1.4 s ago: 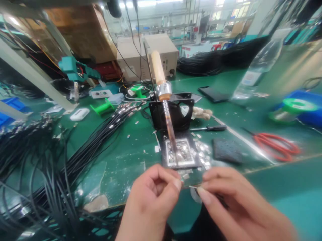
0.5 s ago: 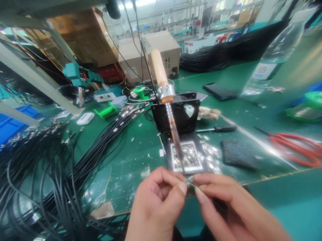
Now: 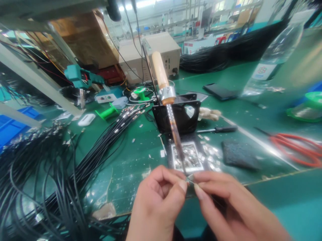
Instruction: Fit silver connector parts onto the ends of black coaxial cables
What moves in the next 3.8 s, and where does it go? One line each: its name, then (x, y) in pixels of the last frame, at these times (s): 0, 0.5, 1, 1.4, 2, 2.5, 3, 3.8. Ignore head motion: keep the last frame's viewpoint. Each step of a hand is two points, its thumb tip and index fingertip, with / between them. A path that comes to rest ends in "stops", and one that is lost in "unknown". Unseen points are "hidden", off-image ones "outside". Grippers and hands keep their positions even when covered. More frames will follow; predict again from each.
left hand: (186, 177)/(181, 190) (185, 177)/(180, 190) (185, 176)/(181, 189) (186, 177)/(181, 191) (186, 178)/(180, 190) (186, 178)/(180, 190) (186, 177)/(180, 189) (187, 184)/(181, 198)
right hand: (202, 193)/(200, 191) (199, 192)/(198, 191) (199, 188)/(197, 188) (201, 189)/(198, 190) (203, 189)/(198, 192) (201, 187)/(195, 190) (205, 186)/(199, 191) (205, 194)/(199, 197)

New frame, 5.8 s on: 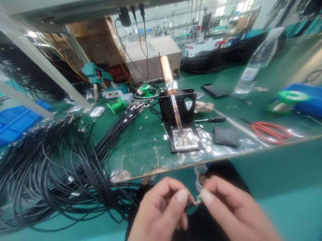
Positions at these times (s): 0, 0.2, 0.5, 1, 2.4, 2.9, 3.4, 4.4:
black coaxial cable with silver connector: (196, 201) (196, 202) (197, 205) (197, 205) (201, 219) (202, 211) (202, 208) (198, 212)
left hand: (187, 191)/(189, 201) (195, 200)/(193, 205) (195, 204)/(191, 219) (202, 217)/(191, 214) (193, 222)/(196, 236) (191, 215)/(193, 229) (192, 206)/(194, 220) (192, 218)/(196, 231)

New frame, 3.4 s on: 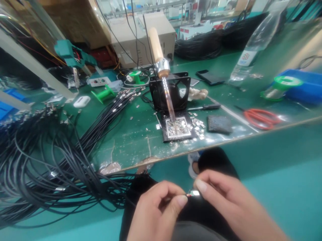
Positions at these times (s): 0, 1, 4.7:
black coaxial cable with silver connector: (193, 193) (189, 198) (187, 184)
left hand: (183, 193)/(185, 205) (183, 203)/(187, 214) (178, 191)/(187, 192)
right hand: (194, 179)/(196, 197) (196, 198)/(195, 204) unknown

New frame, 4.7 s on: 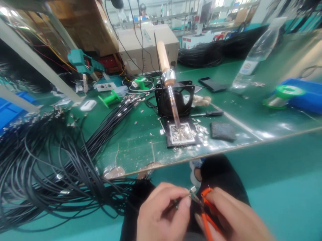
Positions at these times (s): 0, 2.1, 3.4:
left hand: (183, 198)/(192, 199) (188, 194)/(188, 206) (189, 194)/(189, 205)

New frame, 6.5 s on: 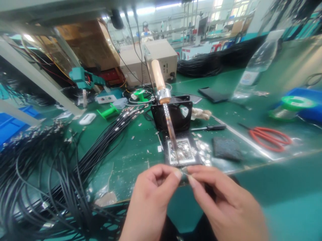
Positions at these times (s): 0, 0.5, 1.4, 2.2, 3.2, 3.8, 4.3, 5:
black coaxial cable with silver connector: (183, 175) (182, 173) (182, 170) (182, 170) (182, 168) (182, 170) (182, 169) (181, 167)
left hand: (184, 169)/(183, 182) (184, 168)/(182, 179) (180, 165)/(180, 175) (182, 165)/(181, 176) (182, 163)/(181, 176) (183, 167)/(182, 179) (183, 167)/(182, 178) (182, 164)/(181, 176)
right hand: (193, 178)/(189, 181) (194, 177)/(189, 179) (192, 170)/(187, 175) (192, 170)/(187, 174) (185, 161)/(185, 167) (186, 164)/(186, 171) (187, 165)/(186, 169) (186, 162)/(187, 167)

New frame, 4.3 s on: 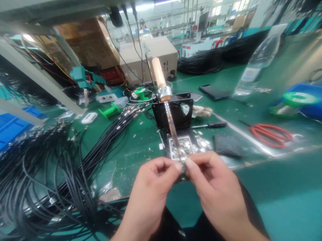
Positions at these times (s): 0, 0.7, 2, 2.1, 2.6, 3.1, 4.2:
black coaxial cable with silver connector: (184, 165) (183, 163) (184, 175) (183, 174) (182, 165) (182, 165) (193, 220)
left hand: (185, 163)/(183, 174) (183, 161)/(182, 172) (185, 171)/(179, 177) (185, 169)/(179, 176) (181, 162)/(177, 170) (181, 162)/(177, 170) (197, 227)/(188, 234)
right hand: (188, 161)/(188, 166) (188, 159)/(188, 163) (190, 167)/(190, 172) (189, 165)/(189, 170) (188, 159)/(188, 164) (188, 160)/(188, 164) (197, 204)/(202, 217)

